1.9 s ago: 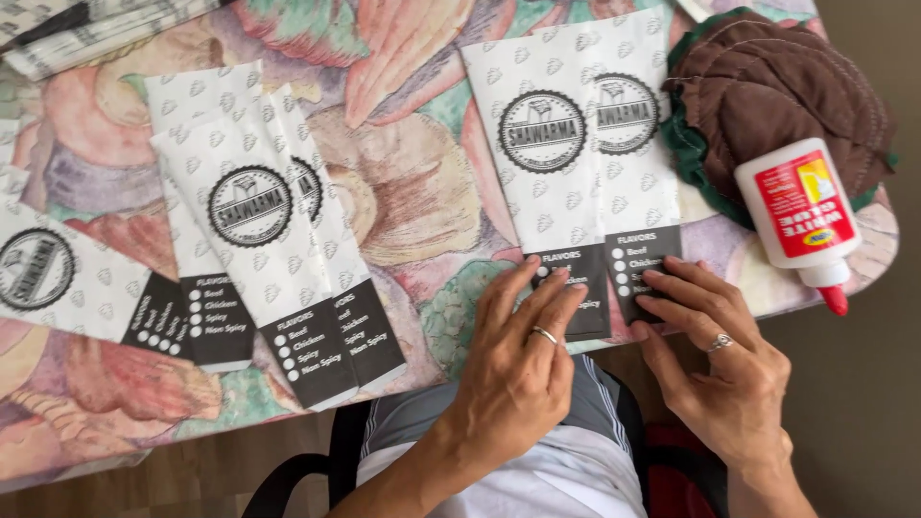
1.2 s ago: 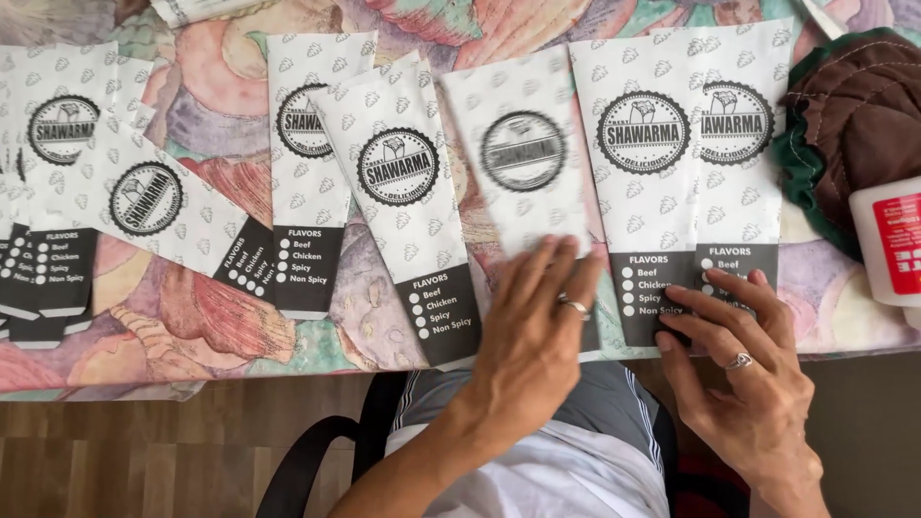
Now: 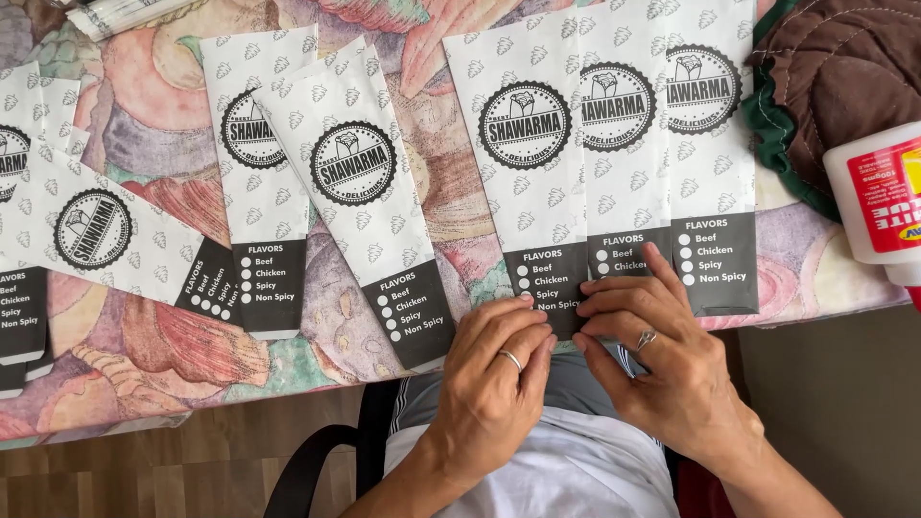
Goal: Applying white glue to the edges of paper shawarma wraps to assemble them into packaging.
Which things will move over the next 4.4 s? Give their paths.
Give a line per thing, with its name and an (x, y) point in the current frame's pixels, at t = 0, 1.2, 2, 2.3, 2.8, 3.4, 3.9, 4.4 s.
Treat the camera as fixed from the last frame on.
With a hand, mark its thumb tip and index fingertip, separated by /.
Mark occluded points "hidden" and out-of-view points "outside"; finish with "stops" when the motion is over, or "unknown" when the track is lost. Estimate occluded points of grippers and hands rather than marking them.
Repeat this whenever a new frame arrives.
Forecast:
shawarma paper wrapper: (367, 204) (437, 201) (431, 201) (443, 195) (436, 200) (443, 202) stops
shawarma paper wrapper: hidden (382, 174) (372, 182) (382, 179) (366, 209) stops
left hand: (551, 331)/(548, 328) (484, 339)/(482, 309) (426, 302)/(419, 280) (439, 294)/(422, 262) (369, 312)/(368, 277) (473, 364)/(465, 356) (469, 343)/(467, 340) (428, 367)/(448, 350)
right hand: (577, 336)/(585, 340) (596, 338)/(550, 326) (511, 354)/(505, 346) (524, 347)/(515, 342) (476, 384)/(477, 351) (506, 373)/(501, 360) (502, 347)/(501, 349) (500, 349)/(490, 341)

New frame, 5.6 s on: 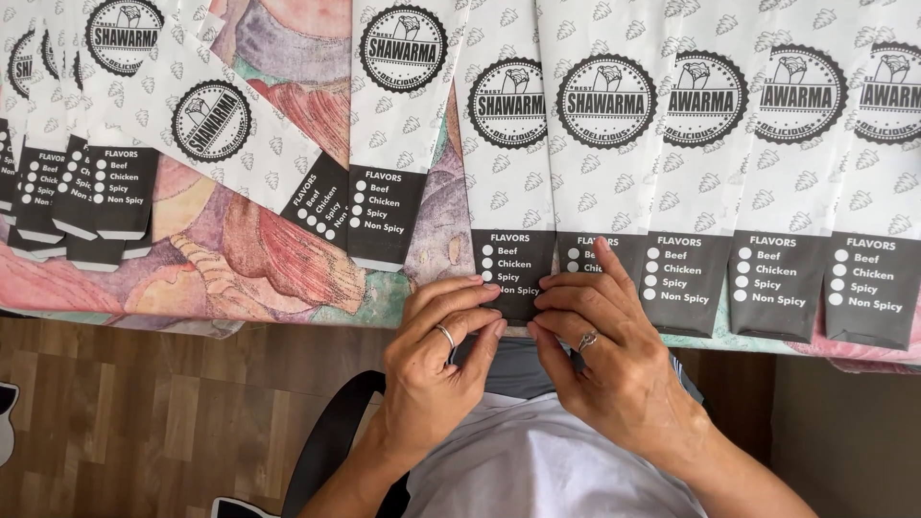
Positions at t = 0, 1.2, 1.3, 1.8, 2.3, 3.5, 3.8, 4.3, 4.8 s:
shawarma paper wrapper: (394, 112) (446, 156) (446, 157) stops
shawarma paper wrapper: (245, 147) (245, 147) (245, 147) (245, 147) (245, 147) (332, 172) (328, 173) (342, 172) (342, 170)
left hand: (502, 316)/(501, 314) (476, 336)/(451, 292) (457, 335)/(438, 298) (420, 329)/(418, 314) (419, 305)/(419, 299) (371, 292)/(355, 259) (349, 339)/(338, 326) (338, 323)/(334, 316) (329, 305)/(322, 312)
right hand: (531, 325)/(537, 325) (529, 329)/(521, 311) (530, 328)/(522, 313) (450, 336)/(451, 326) (456, 315)/(451, 313) (454, 318)/(435, 298) (375, 341)/(371, 315) (364, 333)/(367, 324) (383, 310)/(379, 313)

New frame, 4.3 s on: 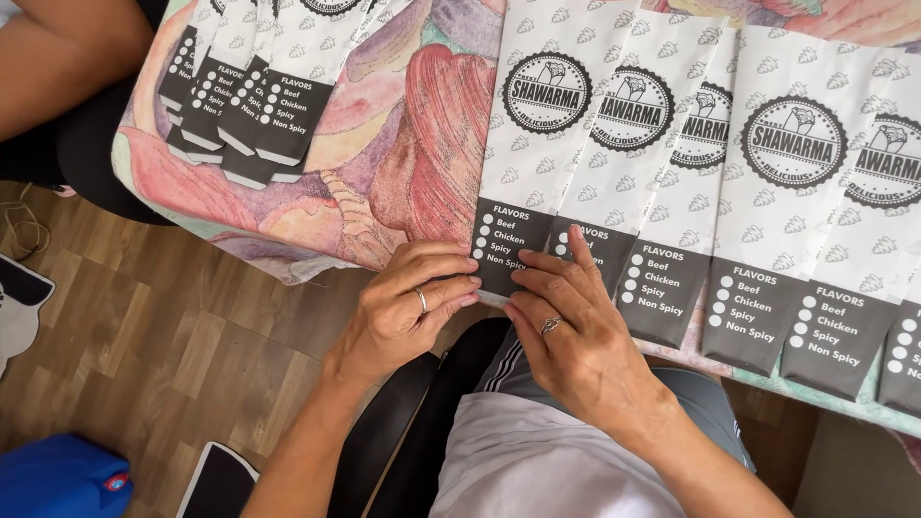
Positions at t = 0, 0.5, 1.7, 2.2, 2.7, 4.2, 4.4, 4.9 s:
left hand: (476, 292)/(479, 284) (478, 272)/(473, 276) (422, 249)/(416, 194) (456, 261)/(413, 204) (418, 277)/(418, 266) (359, 258)/(356, 224) (355, 253)/(350, 225) (360, 255)/(353, 245)
right hand: (505, 307)/(512, 299) (521, 290)/(521, 292) (508, 301)/(513, 285) (505, 299)/(511, 284) (434, 286)/(442, 278) (447, 278)/(432, 255) (405, 265)/(404, 254) (378, 264)/(390, 260)

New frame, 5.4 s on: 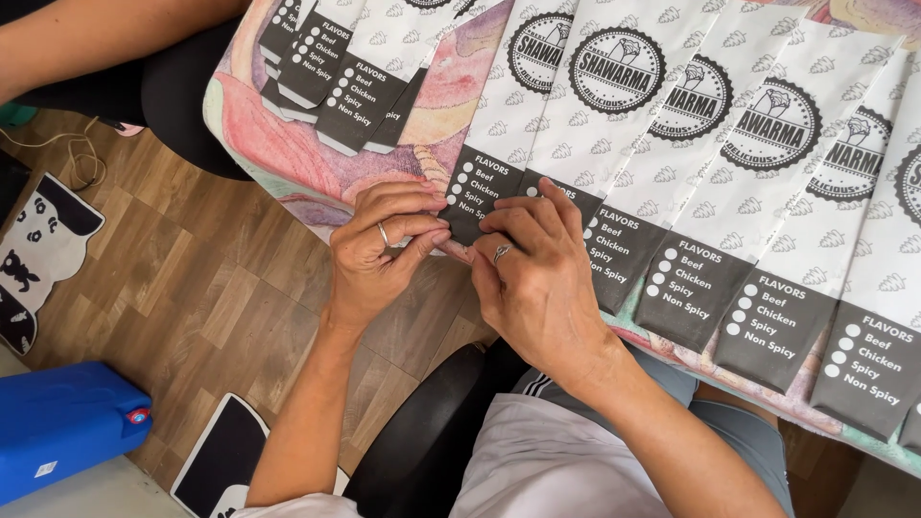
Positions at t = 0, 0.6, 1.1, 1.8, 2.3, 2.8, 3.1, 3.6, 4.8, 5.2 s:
shawarma paper wrapper: hidden (391, 34) (411, 37) (465, 68) (460, 74) (459, 81) (458, 82) (458, 82) (515, 94) hidden
left hand: (447, 226)/(445, 226) (448, 221)/(441, 209) (399, 167)/(394, 126) (439, 200)/(421, 159) (390, 216)/(394, 198) (390, 210)/(390, 205) (392, 200)/(388, 200) (389, 200)/(393, 188) (469, 225)/(442, 191) outside
right hand: (477, 241)/(481, 249) (492, 245)/(484, 237) (486, 243)/(479, 236) (481, 248)/(479, 232) (413, 234)/(421, 205) (404, 228)/(419, 223) (411, 219)/(422, 222) (407, 236)/(407, 223) outside outside

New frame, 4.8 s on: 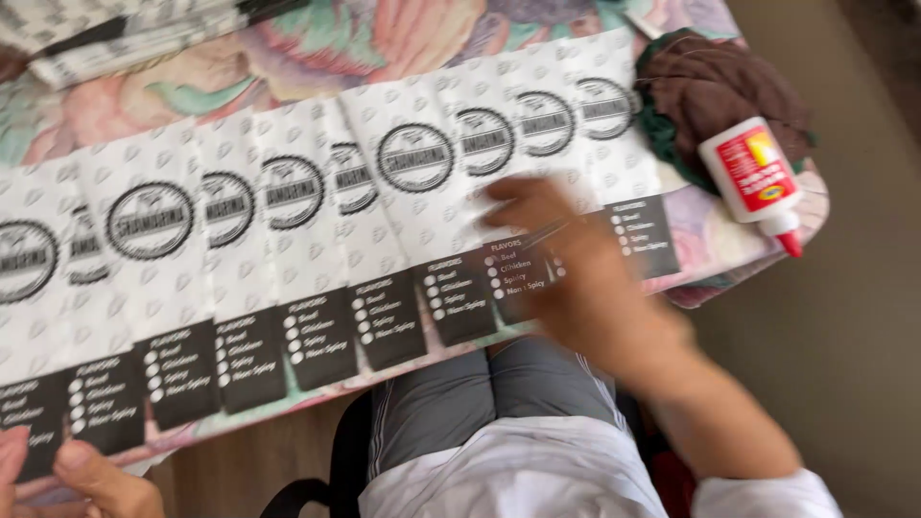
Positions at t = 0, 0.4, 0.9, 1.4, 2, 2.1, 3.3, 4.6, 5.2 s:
white glue bottle with red nozzle: (753, 177) (757, 179) (865, 243) (778, 247) (806, 253) (810, 252) (802, 262) (678, 277) (715, 275)
left hand: (72, 446)/(10, 444) (630, 271)/(626, 259) (655, 268)/(657, 250) (648, 300)/(658, 253) (645, 290)/(664, 256) (642, 288)/(662, 255) (630, 257)/(660, 255) (590, 312)/(600, 278) (608, 306)/(601, 276)
right hand: (513, 253)/(491, 228) (750, 215)/(774, 183) (823, 279)/(859, 234) (743, 281)/(787, 260) (773, 287)/(829, 248) (772, 285)/(827, 249) (768, 288)/(820, 268) (655, 310)/(694, 292) (693, 314)/(778, 272)

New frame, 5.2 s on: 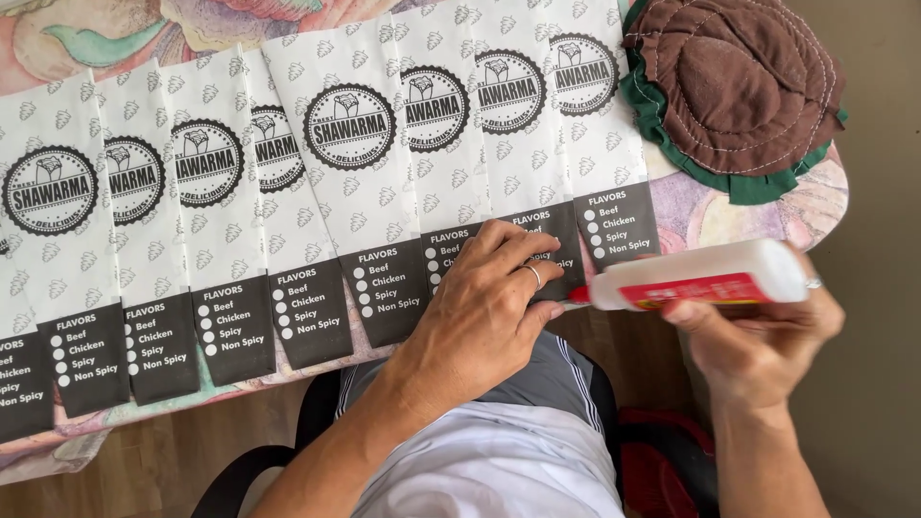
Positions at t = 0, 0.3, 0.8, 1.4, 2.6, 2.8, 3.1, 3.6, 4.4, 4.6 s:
white glue bottle with red nozzle: (694, 279) (705, 284) (707, 278) (726, 284) (576, 298) (658, 291) (599, 303) (616, 294) (561, 296) (525, 302)
shawarma paper wrapper: (446, 165) (446, 165) (446, 165) (446, 165) (454, 171) (449, 174) (446, 175) (443, 175) (424, 177) (424, 177)
left hand: (565, 306)/(560, 271) (553, 286)/(558, 267) (520, 268)/(559, 267) (477, 271)/(489, 261) (490, 343)/(482, 294) (480, 316)/(483, 294) (455, 305)/(486, 289) (450, 294)/(486, 284) (399, 332)/(392, 301) (399, 350)/(392, 299)
right hand: (670, 316)/(772, 280) (681, 315)/(773, 297) (675, 314)/(779, 293) (701, 313)/(792, 290) (567, 335)/(645, 311) (635, 325)/(729, 294) (582, 331)/(674, 311) (597, 325)/(683, 303) (549, 322)/(627, 303) (519, 338)/(590, 307)

